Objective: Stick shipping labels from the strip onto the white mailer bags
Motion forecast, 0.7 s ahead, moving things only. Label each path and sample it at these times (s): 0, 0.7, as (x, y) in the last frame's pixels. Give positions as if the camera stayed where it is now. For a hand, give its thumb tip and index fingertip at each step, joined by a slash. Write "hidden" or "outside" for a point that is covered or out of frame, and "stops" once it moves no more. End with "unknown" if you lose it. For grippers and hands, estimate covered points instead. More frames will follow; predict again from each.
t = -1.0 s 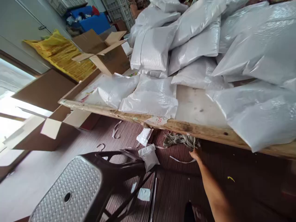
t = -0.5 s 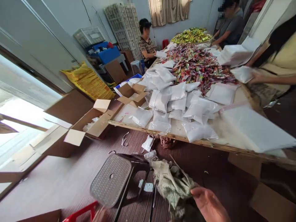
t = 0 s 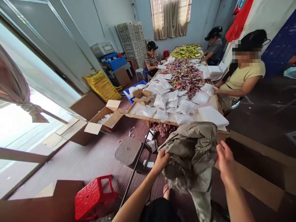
gray-green woven sack: (192, 157) (154, 213)
left hand: (173, 152)/(176, 152) (155, 196)/(156, 179)

